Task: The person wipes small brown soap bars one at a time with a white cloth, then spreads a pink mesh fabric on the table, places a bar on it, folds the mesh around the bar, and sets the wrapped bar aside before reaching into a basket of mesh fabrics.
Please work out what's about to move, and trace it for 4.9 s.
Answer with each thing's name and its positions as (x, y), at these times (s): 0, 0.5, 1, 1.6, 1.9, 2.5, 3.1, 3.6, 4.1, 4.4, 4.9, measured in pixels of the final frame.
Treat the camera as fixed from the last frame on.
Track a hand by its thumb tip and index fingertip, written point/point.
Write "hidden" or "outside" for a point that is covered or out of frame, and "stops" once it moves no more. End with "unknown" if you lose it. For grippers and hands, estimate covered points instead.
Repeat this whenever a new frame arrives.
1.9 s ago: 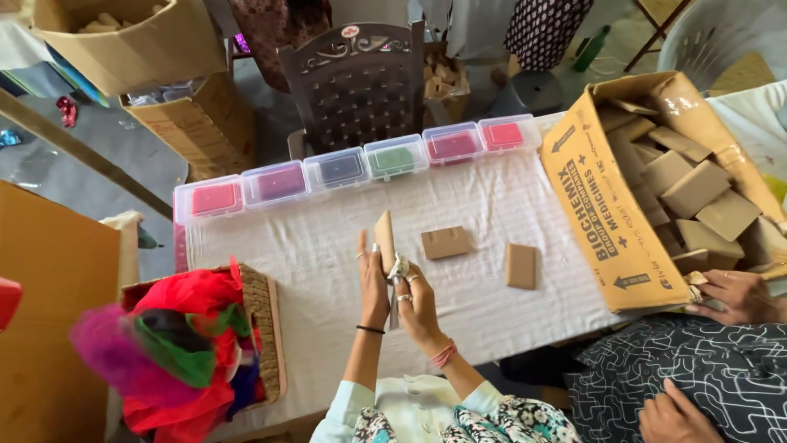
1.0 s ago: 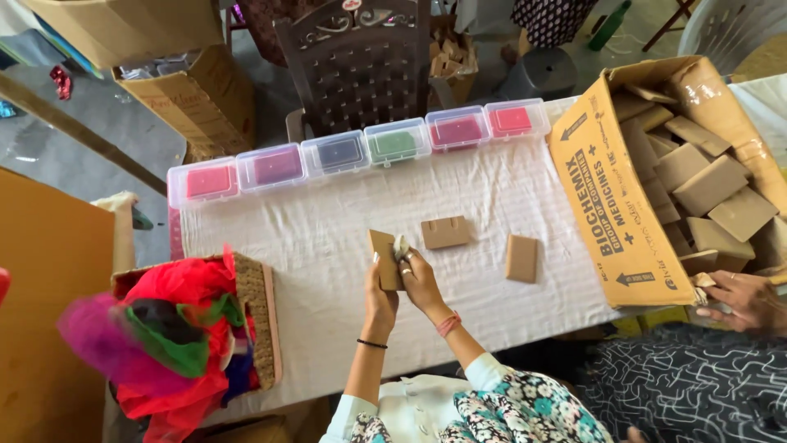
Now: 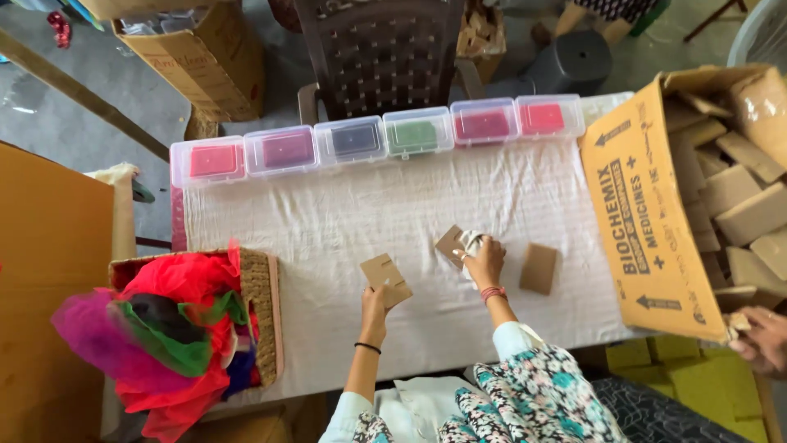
brown soap bar: (386, 281) (410, 261) (406, 258) (379, 250) (383, 261) hidden hidden hidden hidden hidden hidden
brown soap bar: (453, 245) (426, 241) (410, 276) (407, 255) (405, 267) (406, 272) (410, 266) (418, 265) (413, 272) (411, 267) (399, 264)
white cloth: (469, 246) (442, 254) (444, 282) (438, 277) (423, 297) (424, 302) (433, 291) (444, 293) (463, 277) (470, 253) (419, 256)
left hand: (385, 286)/(385, 278) (410, 267)/(405, 245) (385, 252)/(421, 245) (403, 267)/(405, 251) (372, 266)/(398, 247) (379, 268)/(415, 252) (385, 259)/(418, 248) (376, 259)/(421, 244) (385, 263)/(429, 250) (383, 266)/(420, 247) (392, 265)/(418, 250)
right hand: (457, 253)/(480, 236) (442, 263)/(449, 244) (440, 279)/(439, 275) (427, 286)/(440, 260) (410, 306)/(427, 267) (414, 314)/(422, 289) (422, 304)/(426, 278) (423, 308)/(433, 272) (449, 288)/(459, 247) (465, 256)/(471, 241) (426, 280)/(419, 253)

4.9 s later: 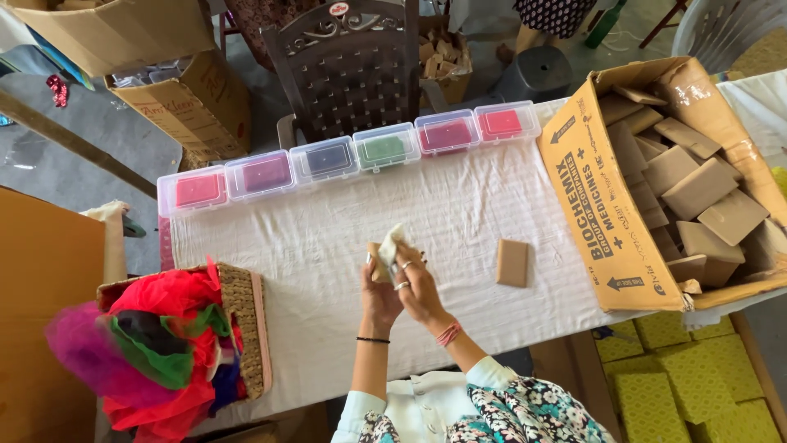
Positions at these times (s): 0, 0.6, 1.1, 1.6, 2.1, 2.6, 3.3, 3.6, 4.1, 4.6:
white cloth: (392, 247) (381, 255) (379, 255) (404, 261) (369, 256) (385, 266) (374, 230) (369, 247) (398, 253) hidden
left hand: (369, 260)/(395, 247) (367, 259)/(392, 249) (375, 262)/(391, 254) (348, 250)/(384, 248) (358, 257)/(396, 245) (360, 261)/(375, 250) (373, 264)/(384, 251) (360, 261)/(382, 249) (375, 259)/(393, 251) (372, 257)/(400, 250)
right hand: (401, 270)/(393, 244) (384, 266)/(379, 243) (391, 246)/(382, 235) (386, 264)/(401, 246) (379, 273)/(373, 265) (398, 272)/(383, 261) (392, 258)/(384, 237) (382, 264)/(369, 235) (394, 259)/(377, 242) (416, 249)/(408, 249)

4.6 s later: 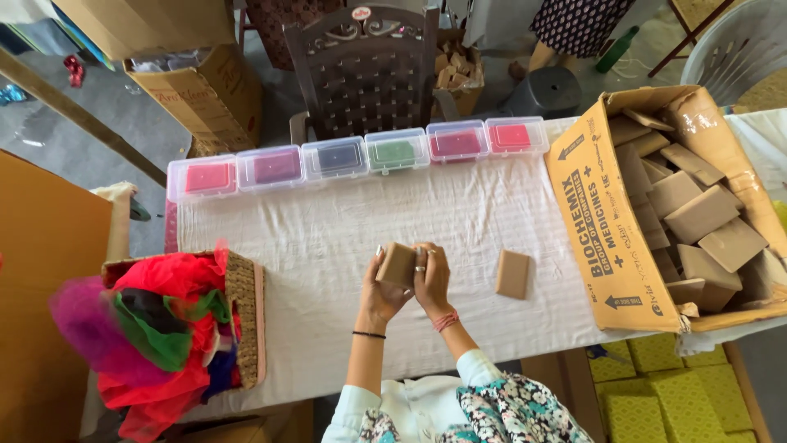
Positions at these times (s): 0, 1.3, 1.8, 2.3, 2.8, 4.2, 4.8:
brown soap bar: (397, 266) (382, 302) (378, 293) (386, 293) (372, 282) (371, 270) (366, 256)
white cloth: hidden (364, 266) (372, 260) (379, 270) (371, 280) (387, 274) (376, 277)
left hand: (378, 254)/(404, 249) (369, 275)/(383, 267) (367, 266)/(382, 267) (362, 264)/(381, 257) (348, 251)/(373, 238) (362, 258)/(370, 252) (355, 261)/(357, 247)
right hand: (421, 249)/(414, 249) (382, 284)/(369, 259) (384, 271)/(377, 257) (384, 277)/(375, 254) (380, 288)/(364, 257) (392, 279)/(391, 257) (386, 282)/(378, 262)

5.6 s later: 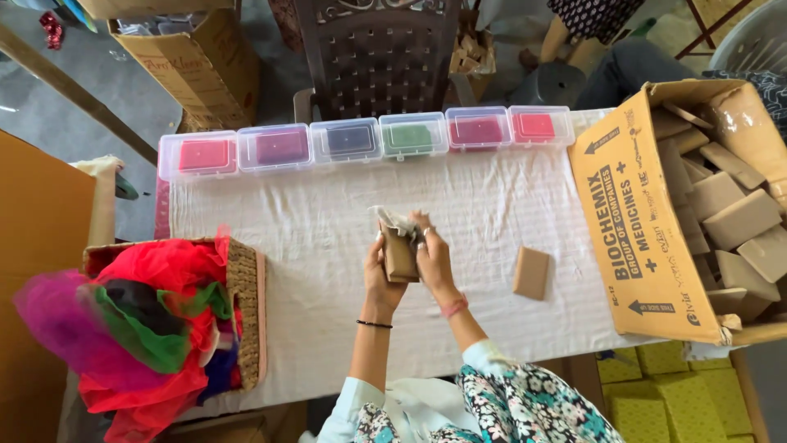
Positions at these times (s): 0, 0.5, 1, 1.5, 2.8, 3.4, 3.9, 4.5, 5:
brown soap bar: (400, 255) (392, 254) (373, 253) (389, 263) (429, 256) stops
white cloth: (393, 224) (394, 219) (410, 257) (414, 294) (444, 269) (479, 271) stops
pink mesh fabric: (68, 322) (68, 322) (68, 322) (68, 322) (68, 322) (68, 322) (68, 322) (4, 395) (317, 304)
left hand: (380, 239)/(399, 233) (380, 237)/(399, 231) (348, 241)/(369, 233) (368, 245)/(378, 233) (447, 338)/(442, 326) unknown
right hand: (426, 245)/(414, 213) (411, 242)/(396, 214) (434, 276)/(418, 251) (423, 276)/(414, 262) (453, 267)/(472, 250) (318, 317)/(311, 293) (198, 354)/(187, 336) (218, 360)/(194, 332) (379, 246)/(330, 261)

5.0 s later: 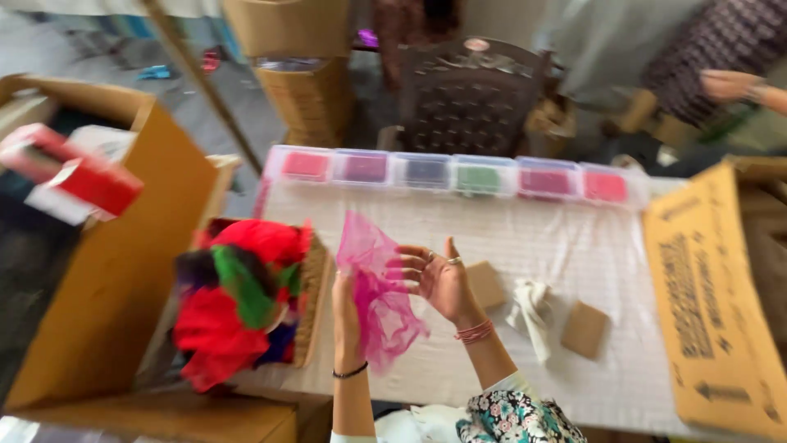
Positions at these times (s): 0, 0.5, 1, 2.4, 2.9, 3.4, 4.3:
pink mesh fabric: (376, 289) (455, 280) (445, 286) (461, 210) (426, 276) (457, 184) (427, 263)
left hand: (347, 270)/(359, 265) (428, 256)/(436, 259) (405, 254)/(407, 256) (416, 211)/(408, 194) (384, 312)/(379, 292) (414, 198)/(400, 165) (458, 313)/(443, 272)
right hand: (442, 245)/(395, 252) (490, 271)/(478, 265) (491, 271)/(495, 262) (507, 213)/(520, 191) (466, 320)/(458, 312) (511, 201)/(516, 167) (488, 298)/(494, 288)

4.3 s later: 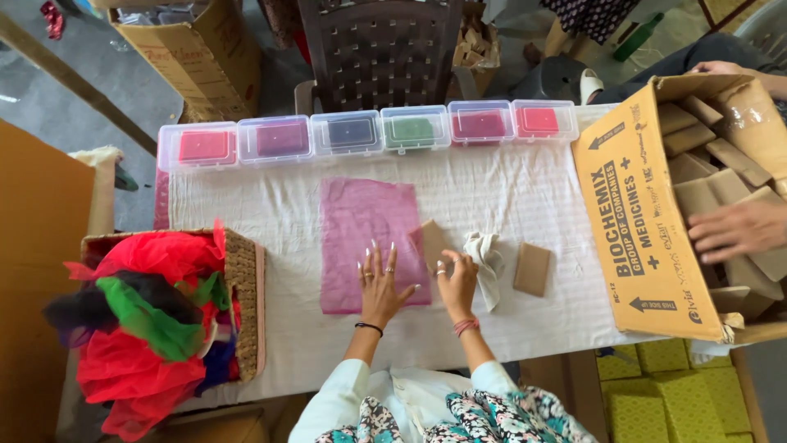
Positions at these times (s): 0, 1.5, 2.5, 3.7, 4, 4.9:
brown soap bar: (432, 245) (371, 279) (374, 281) (372, 263) (374, 262) (381, 271)
left hand: (412, 287)/(389, 248) (352, 298)/(324, 274) (360, 304)/(354, 265) (372, 317)/(375, 302) (372, 316)/(375, 302) (353, 305)/(356, 297)
right hand: (439, 265)/(443, 254) (390, 295)/(376, 260) (392, 297)/(389, 260) (383, 283)/(380, 248) (386, 281)/(382, 246) (415, 293)/(408, 284)

